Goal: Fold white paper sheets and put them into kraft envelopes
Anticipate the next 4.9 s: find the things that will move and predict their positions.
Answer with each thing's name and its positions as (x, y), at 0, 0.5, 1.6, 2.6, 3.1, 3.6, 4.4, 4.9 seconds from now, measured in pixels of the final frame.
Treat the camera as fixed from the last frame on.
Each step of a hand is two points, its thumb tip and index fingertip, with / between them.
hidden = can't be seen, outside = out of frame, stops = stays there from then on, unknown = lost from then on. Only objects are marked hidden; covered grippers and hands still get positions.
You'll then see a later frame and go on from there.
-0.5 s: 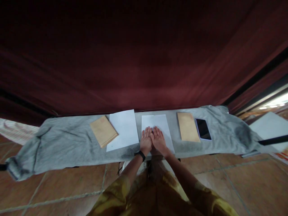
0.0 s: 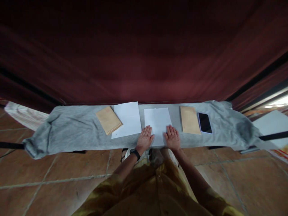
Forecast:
left hand: (153, 136)/(151, 128) (159, 144)/(160, 136) (163, 136)/(159, 126) (157, 120)/(152, 114) (163, 118)/(161, 112) (162, 114)/(160, 108) (165, 134)/(165, 127) (155, 145)/(159, 139)

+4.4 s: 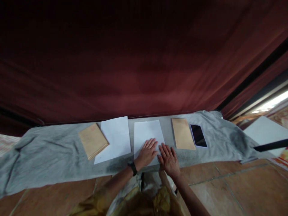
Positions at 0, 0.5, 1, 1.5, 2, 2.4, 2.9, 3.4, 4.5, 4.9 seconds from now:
white paper sheet: (149, 141) (149, 141) (149, 141) (149, 141) (149, 141) (150, 144) (149, 148) (148, 146) (150, 131) (153, 145)
left hand: (157, 153)/(158, 144) (147, 168)/(151, 159) (143, 169)/(144, 157) (142, 169)/(142, 158) (140, 169)/(142, 158) (138, 169)/(142, 160) (136, 172)/(141, 169) (134, 160)/(133, 151) (127, 144)/(121, 134) (136, 146)/(129, 134)
right hand: (160, 157)/(160, 147) (160, 155)/(159, 146) (160, 165)/(159, 154) (149, 164)/(148, 153) (164, 165)/(163, 154) (166, 168)/(164, 156) (173, 166)/(166, 156) (168, 153)/(166, 151) (172, 141)/(172, 140) (172, 132)/(172, 133)

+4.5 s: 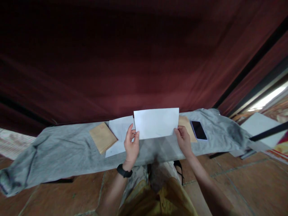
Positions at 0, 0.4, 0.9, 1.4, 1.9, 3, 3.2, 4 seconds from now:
white paper sheet: (156, 123) (159, 135) (153, 139) stops
left hand: (138, 133)/(132, 125) (145, 135)/(138, 127) (143, 140)/(140, 132) (157, 147)/(155, 139) (147, 161)/(152, 152) (142, 145)/(140, 137) (143, 145)/(142, 136) (153, 142)/(152, 135)
right hand: (176, 130)/(176, 130) (175, 123)/(175, 125) (160, 142)/(158, 135) (160, 146)/(159, 139) (169, 155)/(166, 146) (170, 143)/(170, 143) (170, 143)/(170, 144) (157, 139)/(157, 133)

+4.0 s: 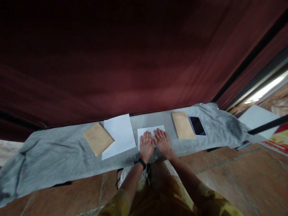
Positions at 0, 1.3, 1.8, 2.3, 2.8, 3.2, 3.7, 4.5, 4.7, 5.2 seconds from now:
left hand: (151, 141)/(150, 133) (148, 137)/(146, 130) (139, 140)/(137, 134) (151, 142)/(147, 135) (149, 143)/(146, 135) (153, 137)/(152, 130) (150, 137)/(147, 131) (150, 138)/(147, 131) (149, 142)/(144, 135) (143, 139)/(141, 136)
right hand: (155, 138)/(155, 131) (153, 137)/(153, 130) (153, 140)/(154, 133) (156, 140)/(156, 133) (152, 136)/(151, 130) (156, 136)/(156, 129) (153, 136)/(152, 130) (155, 143)/(155, 136) stops

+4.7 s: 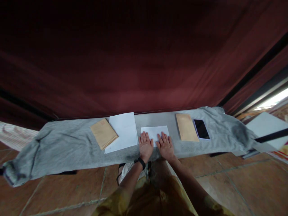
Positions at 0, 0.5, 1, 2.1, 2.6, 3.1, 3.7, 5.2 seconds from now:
left hand: (151, 140)/(147, 133) (146, 137)/(144, 134) (151, 133)/(150, 134) (147, 141)/(147, 132) (154, 143)/(154, 136) (156, 139)/(155, 133) (151, 139)/(150, 132) (152, 155)/(150, 145)
right hand: (158, 142)/(158, 135) (158, 143)/(158, 135) (156, 145)/(156, 135) (162, 142)/(160, 137) (158, 140)/(157, 134) (159, 139)/(157, 132) (153, 138)/(152, 133) (162, 152)/(162, 142)

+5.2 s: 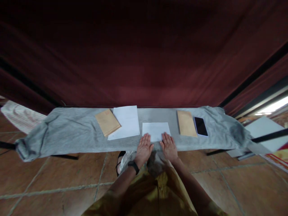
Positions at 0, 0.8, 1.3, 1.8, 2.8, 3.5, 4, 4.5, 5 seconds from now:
white paper sheet: (156, 132) (156, 131) (156, 133) (159, 135) (160, 134) (161, 125) (156, 132) stops
left hand: (152, 145)/(151, 136) (161, 141)/(159, 134) (159, 143)/(160, 136) (153, 147)/(159, 137) (150, 145)/(159, 138) (152, 129)/(153, 132) (149, 134)/(147, 132) (152, 138)/(149, 138) (150, 140)/(150, 139)
right hand: (162, 143)/(162, 135) (167, 127)/(166, 123) (164, 127)/(164, 126) (170, 137)/(170, 137) (158, 131)/(155, 126) (170, 134)/(170, 131) (167, 128)/(166, 128) (164, 126)/(162, 121) (158, 138)/(158, 131)

